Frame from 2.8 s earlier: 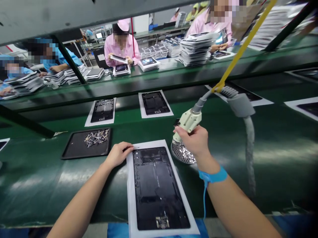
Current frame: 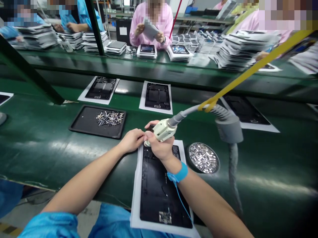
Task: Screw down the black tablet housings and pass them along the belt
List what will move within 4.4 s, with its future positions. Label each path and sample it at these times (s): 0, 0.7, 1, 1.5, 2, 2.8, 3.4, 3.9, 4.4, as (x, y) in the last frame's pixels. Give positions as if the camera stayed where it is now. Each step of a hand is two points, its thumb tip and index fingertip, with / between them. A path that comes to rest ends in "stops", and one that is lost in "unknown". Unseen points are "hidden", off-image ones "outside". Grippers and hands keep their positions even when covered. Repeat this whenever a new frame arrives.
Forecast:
pale green electric screwdriver: (163, 131) (169, 128) (249, 141) (239, 138) (234, 137) (210, 174) (200, 173) (216, 160) (230, 150)
black tablet housing on white sheet: (161, 185) (174, 191) (180, 191) (189, 155) (187, 154) (171, 153) (172, 156) (191, 173) (189, 119)
left hand: (146, 137)/(146, 141) (145, 136)/(147, 137) (159, 143)/(156, 140) (164, 123)/(161, 124) (163, 123)/(161, 125) (165, 124)/(163, 125) (161, 122)/(159, 115) (151, 154)/(145, 155) (143, 111)/(143, 112)
right hand: (145, 132)/(149, 125) (152, 130)/(157, 121) (219, 133)/(224, 127) (213, 133)/(220, 128) (209, 132)/(215, 127) (185, 175)/(183, 159) (183, 177)/(179, 162) unknown

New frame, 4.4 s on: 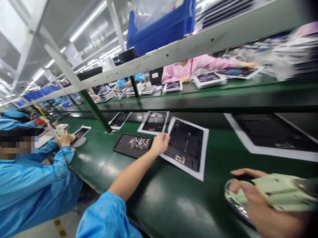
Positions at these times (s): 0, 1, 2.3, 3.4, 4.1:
pale green electric screwdriver: (278, 192) (280, 192) (284, 186) (287, 187) (284, 184)
black tablet housing on white sheet: (184, 143) (155, 124) stops
black tablet housing on white sheet: (155, 122) (151, 120) (202, 228) (200, 227) (203, 227)
left hand: (168, 137)/(169, 138) (147, 131)/(149, 132) (184, 222)/(184, 221) (151, 152)/(150, 152) (177, 174)/(171, 176)
right hand: (236, 178)/(243, 175) (235, 176)/(242, 172) (240, 172)/(247, 171) (241, 172)/(248, 171) (240, 173)/(245, 172)

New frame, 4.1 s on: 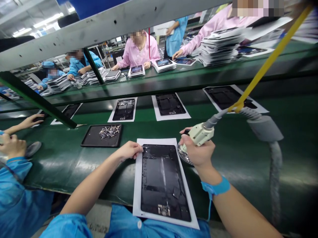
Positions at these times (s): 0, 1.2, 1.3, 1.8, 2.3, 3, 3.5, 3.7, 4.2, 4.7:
pale green electric screwdriver: (200, 134) (201, 133) (200, 133) (199, 134) (199, 133) (149, 129) (149, 130) (149, 129) (206, 133) (199, 133)
black tablet housing on white sheet: (163, 180) (160, 175) (160, 175) (160, 175) (160, 175) (157, 176) (157, 177) (158, 177) (160, 175) (159, 154)
left hand: (144, 150)/(141, 153) (146, 145)/(138, 148) (146, 145)/(138, 148) (145, 144)/(140, 146) (144, 145)/(139, 146) (144, 144)/(139, 146) (144, 145)/(140, 146) (144, 145)/(141, 146) (157, 144)/(154, 143) (156, 128)/(154, 130)
right hand: (181, 134)/(183, 133) (181, 132)/(185, 131) (181, 133)/(184, 131) (179, 133)/(184, 130) (179, 133)/(184, 130) (136, 132)/(140, 128) (136, 134)/(139, 131) (137, 132)/(140, 129) (186, 131)/(191, 128) (179, 134)/(184, 129)

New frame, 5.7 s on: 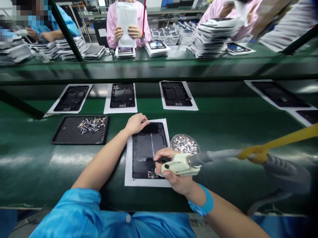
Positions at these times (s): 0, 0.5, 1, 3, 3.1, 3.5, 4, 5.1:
pale green electric screwdriver: (179, 165) (174, 169) (191, 154) (201, 138) (203, 138) (202, 132) (201, 132) (202, 134)
black tablet housing on white sheet: (150, 150) (149, 152) (156, 160) (135, 91) stops
black tablet housing on white sheet: (122, 95) (122, 95) (122, 95) (97, 75) (106, 80) (164, 164) (159, 181) (156, 179)
left hand: (148, 122)/(147, 123) (148, 122)/(147, 124) (134, 145)/(125, 146) (78, 72)/(80, 78) (84, 78)/(84, 86) (121, 149)/(120, 145) (132, 177)/(133, 171) (75, 133)/(80, 132)
right hand: (162, 173)/(160, 156) (155, 174)/(155, 158) (172, 157)/(167, 148) (182, 137)/(184, 132) (184, 136)/(186, 131) (186, 132)/(185, 129) (185, 133)/(184, 130) (183, 134)/(185, 132)

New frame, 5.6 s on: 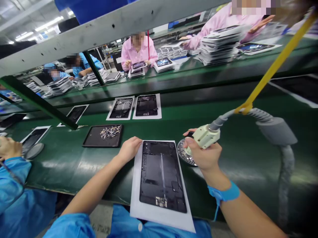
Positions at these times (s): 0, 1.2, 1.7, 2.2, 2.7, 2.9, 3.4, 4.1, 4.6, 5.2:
pale green electric screwdriver: (205, 137) (205, 136) (204, 134) (205, 135) (169, 131) (149, 128) (146, 131) (208, 134) stops
black tablet housing on white sheet: (161, 175) (160, 173) (160, 173) (159, 173) (156, 173) (155, 174) (154, 174) (159, 174) (159, 148) (158, 147)
left hand: (140, 143)/(143, 145) (143, 147)/(147, 145) (143, 147)/(147, 145) (142, 146)/(147, 145) (141, 144)/(146, 146) (141, 145)/(147, 146) (142, 144)/(146, 146) (158, 144)/(155, 144) (155, 126)/(154, 128) (156, 126)/(155, 128)
right hand: (185, 137)/(188, 133) (184, 134)/(190, 130) (184, 134)/(190, 129) (184, 133)/(190, 129) (153, 133)/(156, 128) (137, 132)/(140, 127) (135, 135)/(138, 131) (186, 133)/(192, 128) stops

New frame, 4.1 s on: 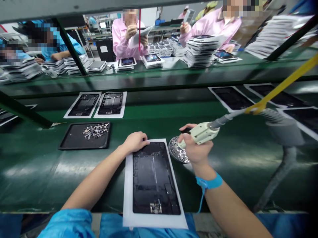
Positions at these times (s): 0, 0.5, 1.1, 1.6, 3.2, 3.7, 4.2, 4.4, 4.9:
pale green electric screwdriver: (203, 134) (197, 133) (200, 134) (171, 156) (203, 140) (203, 139) (202, 138) (205, 137) (203, 135)
black tablet housing on white sheet: (154, 177) (155, 146) (151, 145) (146, 146) (132, 96) (120, 102) stops
black tablet housing on white sheet: (111, 103) (111, 103) (111, 103) (111, 103) (111, 103) (83, 103) (99, 101) (126, 118) (151, 179)
left hand: (148, 143)/(146, 143) (145, 124)/(145, 126) (146, 124)/(145, 126) (146, 124)/(146, 126) (119, 106)/(116, 109) (90, 119)/(94, 119) (106, 111)/(109, 110) (132, 130)/(135, 131) (171, 221)/(169, 216)
right hand: (181, 132)/(186, 127) (178, 131)/(183, 126) (180, 133)/(184, 128) (155, 162)/(155, 150) (182, 138)/(185, 133) unknown

